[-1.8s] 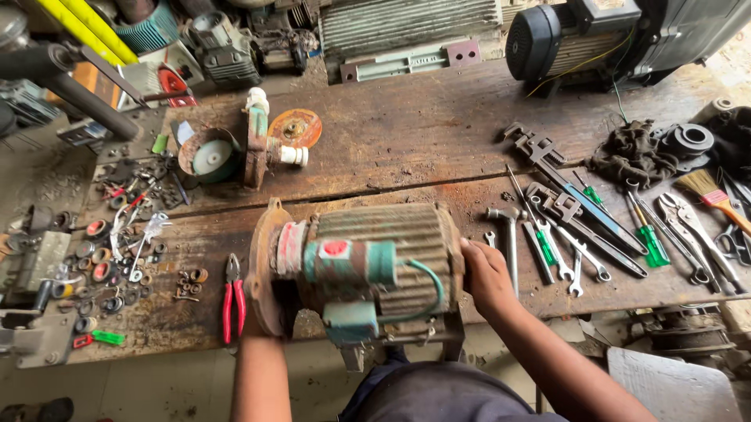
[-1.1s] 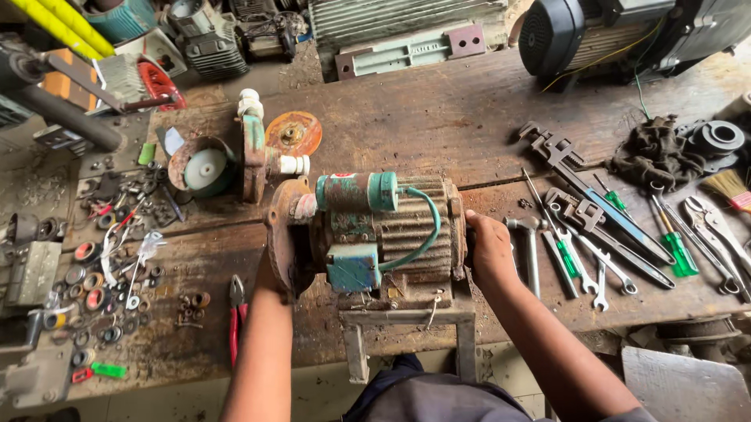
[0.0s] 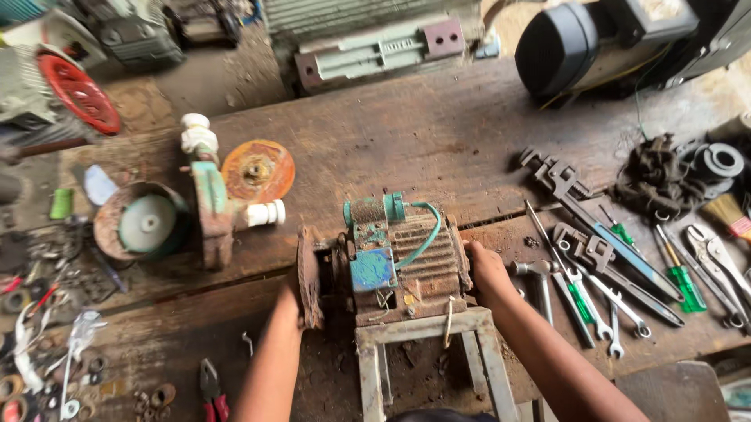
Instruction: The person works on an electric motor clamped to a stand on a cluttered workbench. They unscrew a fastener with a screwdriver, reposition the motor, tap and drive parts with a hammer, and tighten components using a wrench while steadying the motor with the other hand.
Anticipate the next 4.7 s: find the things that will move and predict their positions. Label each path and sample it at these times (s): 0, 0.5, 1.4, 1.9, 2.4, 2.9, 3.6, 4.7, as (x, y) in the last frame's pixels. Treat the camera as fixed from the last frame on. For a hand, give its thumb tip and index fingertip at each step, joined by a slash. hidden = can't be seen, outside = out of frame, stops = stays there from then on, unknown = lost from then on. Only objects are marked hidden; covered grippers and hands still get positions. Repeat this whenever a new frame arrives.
rusty electric motor on metal stand: (393, 275) (396, 273) (392, 273) (392, 273) (392, 273) (392, 273) (385, 268) (368, 270)
small steel open-ended spanner: (531, 321) (531, 321) (531, 321) (531, 321) (531, 321) (531, 321) (475, 277) hidden
left hand: (314, 214)/(353, 230) (316, 242)/(334, 257) (345, 372)/(296, 366) (329, 363)/(292, 366) (359, 352)/(333, 334) (445, 344)/(434, 314) (463, 296)/(448, 273) (439, 287)/(429, 283)
right hand: (466, 232)/(449, 242) (464, 240)/(447, 250) (576, 333)/(576, 318) (508, 366)/(502, 350) (519, 389)/(511, 366) (528, 406)/(509, 383) (492, 268)/(478, 258) (453, 290)/(451, 277)

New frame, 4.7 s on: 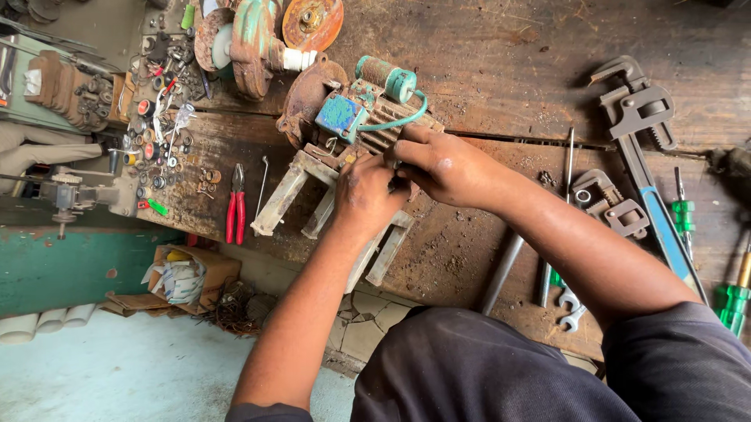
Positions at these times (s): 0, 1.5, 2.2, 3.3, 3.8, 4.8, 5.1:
ball-peen hammer with metal handle: (509, 256) (518, 230) (437, 159) (469, 161) (481, 229) (433, 242) (429, 240)
small steel open-ended spanner: hidden (395, 166) hidden hidden (382, 177) (392, 164) (393, 165)
right hand: (402, 178)/(400, 163) (516, 251)/(537, 237) (459, 169)/(420, 127) (470, 175)/(451, 120) (463, 226)/(467, 230) (426, 218)/(431, 213) (423, 221)/(428, 212)

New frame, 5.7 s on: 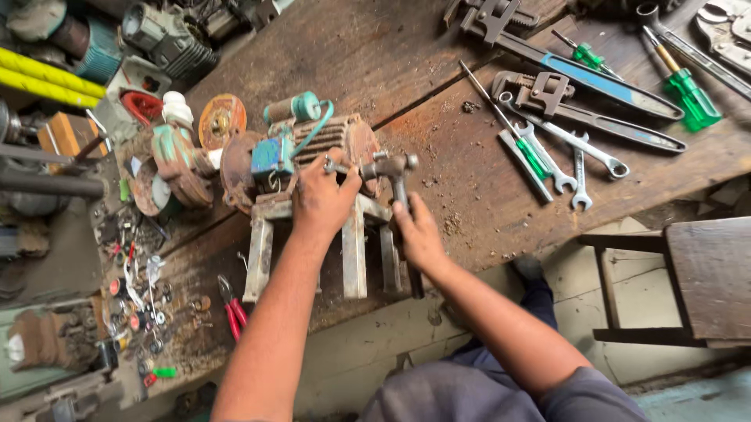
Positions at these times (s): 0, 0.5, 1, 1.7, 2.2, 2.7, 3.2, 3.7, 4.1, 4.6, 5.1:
rusty electric motor on metal stand: (311, 168) (303, 166) (293, 166) (295, 171) (295, 172) (295, 175) (293, 175) (291, 171) (293, 175) stops
ball-peen hammer with metal handle: (401, 205) (458, 164) (402, 131) (391, 150) (389, 151) (389, 145) (380, 136) (373, 141) (376, 144) (374, 128) (374, 136)
left hand: (360, 165)/(347, 163) (374, 164)/(344, 144) (364, 174)/(328, 175) (361, 180)/(309, 176) (365, 185)/(337, 193) (364, 188)/(326, 184) (365, 185)/(319, 184) (360, 183)/(286, 203) (363, 188)/(294, 208) (366, 190)/(303, 210) (369, 187)/(305, 207)
right hand: (389, 190)/(389, 192) (439, 147)/(436, 157) (386, 133)/(386, 141) (375, 143)/(372, 159) (369, 145)/(375, 161) (365, 140)/(372, 154) (363, 136)/(368, 150) (353, 141)/(363, 154) (359, 137)/(367, 157) (368, 126)/(378, 145) (368, 138)/(381, 150)

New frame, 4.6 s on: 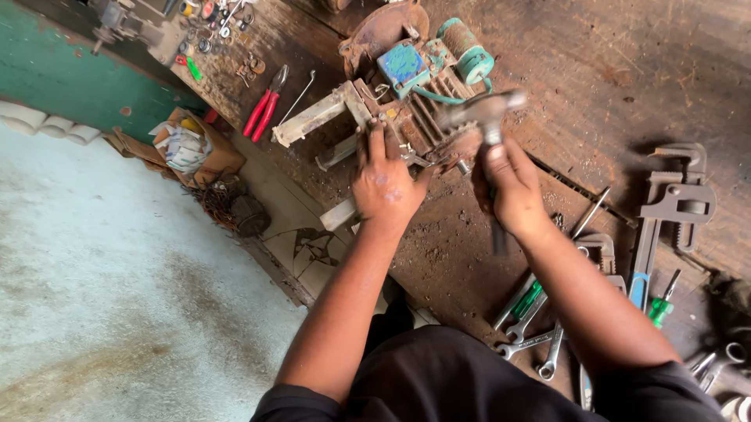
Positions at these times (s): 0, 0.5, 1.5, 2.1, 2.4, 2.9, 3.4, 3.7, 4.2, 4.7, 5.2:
rusty electric motor on metal stand: (408, 100) (413, 98) (414, 97) (415, 95) (417, 94) (410, 101) (418, 102) (424, 104) (432, 122) (432, 130) (432, 130)
ball-peen hammer with metal handle: (494, 155) (486, 158) (481, 168) (482, 167) (481, 166) (509, 211) (527, 253) (483, 299) (454, 320) (504, 303) (501, 258)
small steel open-ended spanner: (418, 159) (417, 160) (414, 163) (414, 161) (417, 161) (416, 164) (416, 164) (417, 170) (418, 181) (420, 191) (420, 192)
left hand: (433, 172)/(382, 127) (437, 172)/(387, 126) (443, 170)/(389, 121) (441, 168)/(395, 119) (441, 167)/(391, 132) (407, 175)/(391, 113) (429, 142)/(450, 157) (413, 169)/(449, 193) (435, 176)/(461, 199) (429, 188)/(449, 219) (427, 194)/(446, 217)
right hand: (492, 149)/(480, 165) (480, 155)/(476, 170) (482, 154)/(479, 167) (478, 156)/(471, 163) (481, 155)/(476, 170) (507, 195)/(496, 214) (530, 245)/(513, 255) (490, 297)/(469, 294) (459, 317)/(445, 315) (485, 287)/(485, 313) (485, 237)/(493, 265)

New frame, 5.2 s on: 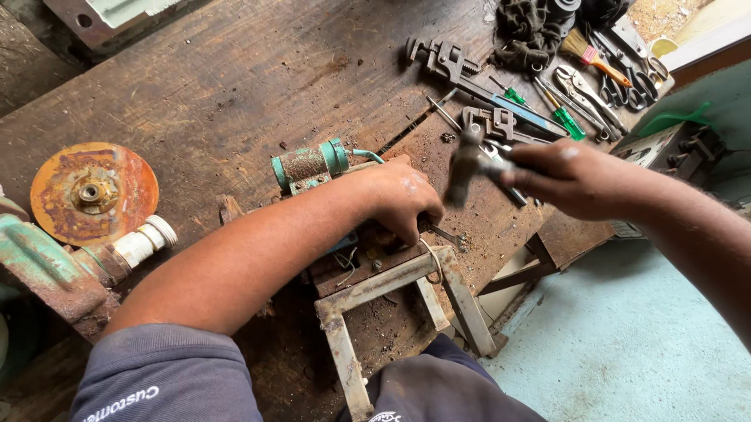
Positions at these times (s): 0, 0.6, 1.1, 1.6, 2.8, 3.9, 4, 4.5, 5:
ball-peen hammer with metal handle: (516, 173) (522, 162) (536, 150) (529, 160) (542, 169) (566, 190) (542, 225) (561, 205) (480, 206)
left hand: (407, 244)/(427, 230) (410, 245)/(428, 228) (410, 242)/(428, 225) (409, 239)/(429, 226) (410, 241)/(414, 232) (410, 243)/(411, 236) (407, 242)/(411, 233) (404, 239)/(414, 234) (416, 238)/(429, 211)
right hand: (503, 181)/(509, 185) (508, 173)/(519, 181) (515, 172)/(525, 184) (517, 172)/(533, 182) (527, 194)/(541, 193) (553, 217)/(548, 201) (551, 222)/(542, 196) (552, 215)/(555, 220) (468, 212)/(469, 195)

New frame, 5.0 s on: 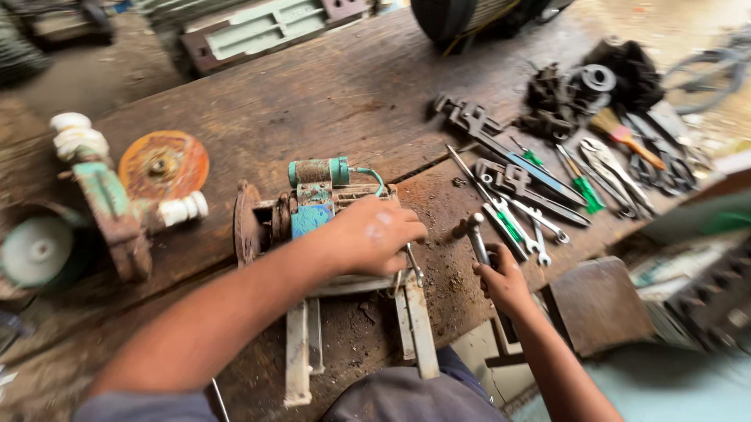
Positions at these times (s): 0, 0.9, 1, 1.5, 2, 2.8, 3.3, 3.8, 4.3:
ball-peen hammer with metal handle: (483, 258) (451, 251) (448, 258) (485, 279) stops
small steel open-ended spanner: (413, 263) (369, 259) (375, 258) (387, 234) (398, 213) (400, 216) (412, 222) (412, 230) (397, 221)
left hand: (402, 264)/(420, 243) (412, 255)/(401, 270) (417, 258)/(404, 265) (405, 198)/(379, 208) (374, 244)/(359, 235) (373, 250)/(360, 247) (373, 249)/(360, 246) (419, 243)/(412, 210) (406, 232)/(392, 213)
right hand: (470, 261)/(476, 245) (436, 263)/(433, 219) (435, 266)/(433, 222) (398, 234)/(392, 206) (384, 220)/(388, 210) (396, 231)/(398, 225) (404, 243)/(406, 234) (408, 244)/(405, 234) (394, 248)/(398, 236)

